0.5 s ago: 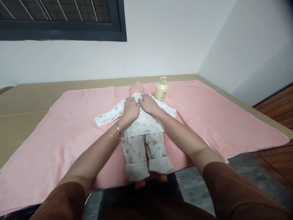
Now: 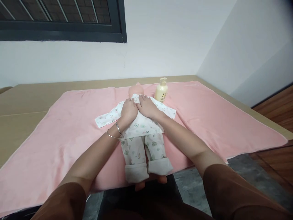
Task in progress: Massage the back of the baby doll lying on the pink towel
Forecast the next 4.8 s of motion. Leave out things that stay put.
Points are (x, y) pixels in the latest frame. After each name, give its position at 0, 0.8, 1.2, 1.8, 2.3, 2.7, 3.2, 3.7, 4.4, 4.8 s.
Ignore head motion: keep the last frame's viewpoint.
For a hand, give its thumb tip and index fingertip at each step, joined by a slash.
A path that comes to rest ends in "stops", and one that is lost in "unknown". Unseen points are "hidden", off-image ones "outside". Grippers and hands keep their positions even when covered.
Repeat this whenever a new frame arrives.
left hand: (133, 103)/(136, 101) (134, 102)/(133, 98) (136, 103)/(136, 98) (134, 103)/(133, 100) (133, 103)/(133, 100) (132, 102)/(131, 99) (132, 101)/(132, 101) stops
right hand: (137, 102)/(139, 96) (137, 103)/(138, 97) (140, 99)/(139, 101) (138, 103)/(139, 96) (137, 102)/(139, 97) (136, 105)/(138, 104) (138, 102)/(139, 103) (138, 103)/(137, 103) (137, 101)/(139, 96) (137, 103)/(140, 98)

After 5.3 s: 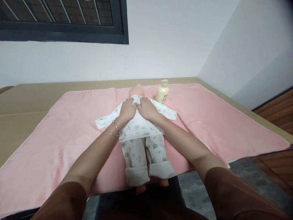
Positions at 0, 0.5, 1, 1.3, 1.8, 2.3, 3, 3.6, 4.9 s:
left hand: (135, 103)/(136, 102) (133, 103)/(136, 101) (132, 103)/(134, 100) (138, 106)/(136, 99) (133, 104)/(135, 100) (130, 102)/(133, 100) (131, 104)/(133, 100) (129, 103)/(132, 100) (150, 74)/(159, 78)
right hand: (139, 104)/(140, 100) (138, 105)/(139, 101) (137, 107)/(138, 99) (141, 101)/(142, 98) (141, 101)/(141, 98) (137, 104)/(137, 95) (137, 103)/(138, 93) (136, 105)/(135, 99) (158, 82)/(159, 78)

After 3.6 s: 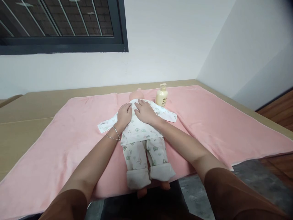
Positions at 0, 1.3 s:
left hand: (130, 107)/(132, 103) (148, 79)/(158, 81)
right hand: (136, 109)/(135, 103) (156, 86)/(158, 81)

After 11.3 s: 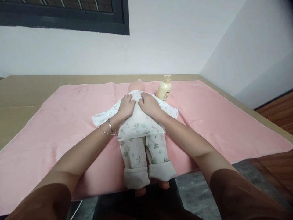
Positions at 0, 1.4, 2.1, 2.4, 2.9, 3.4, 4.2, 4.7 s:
right hand: (141, 100)/(140, 99) (141, 100)/(142, 95) (138, 101)/(140, 93) (137, 105)/(141, 96) (133, 106)/(138, 96) (135, 104)/(137, 96) (139, 102)/(142, 95) (138, 98)/(140, 94)

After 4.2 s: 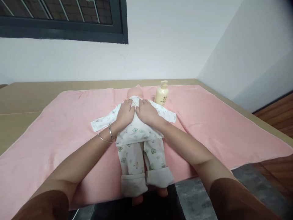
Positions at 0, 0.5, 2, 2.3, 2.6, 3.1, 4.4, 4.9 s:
right hand: (138, 107)/(140, 101) (137, 103)/(139, 99) (137, 105)/(139, 98) (137, 106)/(139, 100) (135, 108)/(138, 101) (136, 107)/(138, 100) (136, 106)/(135, 99) (143, 97)/(140, 89)

